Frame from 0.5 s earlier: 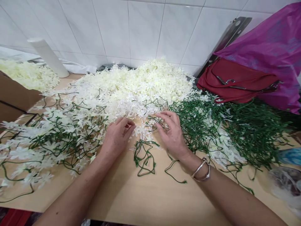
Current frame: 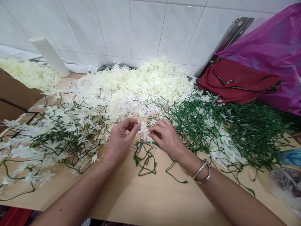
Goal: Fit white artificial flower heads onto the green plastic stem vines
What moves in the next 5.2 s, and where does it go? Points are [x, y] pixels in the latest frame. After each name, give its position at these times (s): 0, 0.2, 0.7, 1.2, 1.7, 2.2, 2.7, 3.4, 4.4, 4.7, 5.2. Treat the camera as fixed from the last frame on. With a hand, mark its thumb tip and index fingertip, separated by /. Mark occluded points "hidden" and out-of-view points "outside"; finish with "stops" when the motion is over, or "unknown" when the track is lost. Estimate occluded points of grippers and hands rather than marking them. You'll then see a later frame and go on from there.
white artificial flower head: [143, 129] [143, 128] [142, 127] [142, 126] [145, 127] [145, 128] [145, 126] [149, 129] [154, 125] [156, 122] [160, 122]
left hand: [140, 124]/[138, 125] [141, 124]/[139, 126] [141, 123]/[140, 125] [141, 123]/[140, 125] [144, 125]/[143, 126] [145, 127]/[142, 127] [143, 126]/[142, 128] [148, 129]/[148, 128] [144, 124]/[149, 118] [149, 118]/[152, 114] [144, 123]/[141, 116]
right hand: [149, 133]/[148, 132] [152, 129]/[151, 132] [151, 129]/[154, 133] [155, 126]/[154, 127] [150, 130]/[152, 127] [151, 127]/[150, 125] [155, 125]/[157, 119] [152, 129]/[153, 128] [157, 123]/[158, 125] [158, 122]/[160, 124] [160, 120]/[161, 122]

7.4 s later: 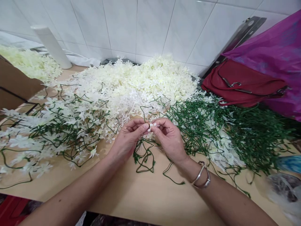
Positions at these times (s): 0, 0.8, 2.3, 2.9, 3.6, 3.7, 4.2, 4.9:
white artificial flower head: [151, 127] [150, 128] [147, 155] stops
green plastic stem vine: [144, 119] [143, 121] [142, 149] stops
white artificial flower head: hidden hidden [143, 127] [143, 128] [139, 116] stops
left hand: [150, 125]/[147, 124] [150, 126]/[148, 130] [141, 123]/[139, 123] [142, 128]/[145, 128] [139, 114]/[139, 114] [138, 113]/[137, 114] stops
right hand: [152, 126]/[153, 127] [150, 128]/[152, 129] [157, 134]/[155, 136] [156, 130]/[153, 133] [156, 124]/[155, 125] [157, 123]/[158, 126] [152, 122]/[147, 122] [155, 114]/[155, 115]

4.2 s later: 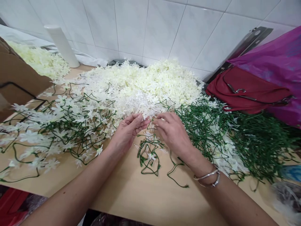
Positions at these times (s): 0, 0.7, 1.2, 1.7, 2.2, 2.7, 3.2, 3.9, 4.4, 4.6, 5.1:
white artificial flower head: [144, 116] [145, 116] [146, 116] [153, 121] [141, 115] [142, 115] [147, 118] [150, 119] stops
left hand: [145, 116]/[142, 116] [145, 115]/[142, 116] [147, 115]/[145, 115] [154, 122]/[153, 120] [143, 114]/[140, 114] [142, 113]/[139, 113] [146, 116]/[144, 115] [150, 119]/[149, 116] [149, 118]/[150, 118] [151, 119]/[151, 120] [151, 119]/[148, 118]
right hand: [157, 124]/[152, 124] [161, 117]/[161, 117] [153, 122]/[157, 124] [151, 125]/[156, 127] [160, 114]/[159, 119] [149, 124]/[149, 126] [153, 120]/[151, 123] [150, 120]/[153, 123] [149, 120]/[152, 123] [149, 120]/[150, 115] [150, 119]/[153, 120]

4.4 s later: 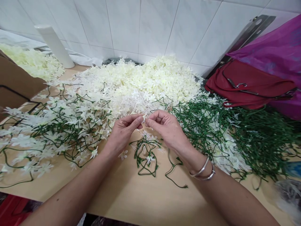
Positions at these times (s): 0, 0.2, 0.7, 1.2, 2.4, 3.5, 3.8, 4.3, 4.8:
white artificial flower head: [150, 158] [150, 158] [150, 158] [150, 158] [150, 158] [137, 127] [125, 121] [131, 117] [128, 117]
green plastic stem vine: [144, 151] [144, 151] [144, 151] [144, 151] [146, 149] [134, 113] [134, 121] [136, 118] [137, 120]
white artificial flower head: [144, 119] [146, 117] [146, 118] [148, 114] [155, 111] [144, 122] [143, 125] [148, 118] [147, 120]
left hand: [145, 117]/[146, 117] [146, 118]/[147, 119] [146, 119]/[143, 117] [143, 119]/[144, 116] [145, 138]/[148, 142] [136, 114]/[132, 114] [143, 122]/[143, 120] [141, 117]/[141, 120] [145, 118]/[142, 123]
right hand: [144, 120]/[148, 122] [145, 119]/[146, 114] [146, 119]/[148, 119] [152, 112]/[157, 111] [158, 109]/[162, 109] [143, 124]/[146, 121] [144, 124]/[144, 123] [148, 119]/[149, 117] [146, 121]/[149, 121]

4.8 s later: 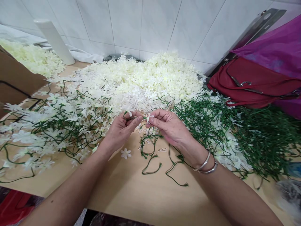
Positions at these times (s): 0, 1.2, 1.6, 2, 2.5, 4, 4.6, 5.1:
white artificial flower head: [129, 114] [121, 121] [120, 122] [119, 122] hidden hidden hidden hidden
green plastic stem vine: [138, 117] [136, 124] [136, 124] [134, 120] hidden hidden hidden hidden
white artificial flower head: hidden hidden hidden hidden [136, 124] [138, 113] [139, 114] [142, 116]
left hand: [146, 116]/[143, 120] [147, 121]/[144, 126] [147, 121]/[143, 125] [141, 115]/[140, 120] [130, 106]/[134, 102] [138, 113]/[136, 112] [139, 114]/[137, 112] [140, 115]/[139, 114]
right hand: [147, 119]/[150, 118] [145, 122]/[148, 123] [144, 123]/[148, 123] [152, 112]/[151, 116] [150, 115]/[150, 114] [152, 116]/[150, 116] [152, 112]/[155, 113] [150, 114]/[152, 108]

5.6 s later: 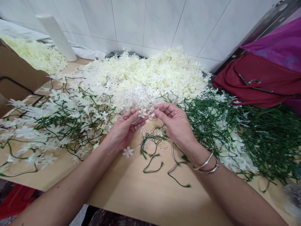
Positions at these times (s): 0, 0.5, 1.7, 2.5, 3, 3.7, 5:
white artificial flower head: [143, 113] [144, 114] [144, 114] [148, 115] [153, 113] [150, 115] [162, 105]
green plastic stem vine: [149, 143] [149, 143] [149, 143] [149, 143] [149, 143] [149, 143] [149, 136]
left hand: [141, 112]/[139, 110] [143, 113]/[141, 111] [146, 112]/[144, 110] [149, 119]/[148, 110] [152, 119]/[150, 113] [149, 117]/[148, 117] [152, 124]/[152, 124]
right hand: [154, 111]/[156, 108] [149, 117]/[150, 116] [155, 113]/[155, 113] [151, 117]/[151, 121] [155, 112]/[156, 109] [150, 116]/[152, 116] [160, 107]/[163, 105]

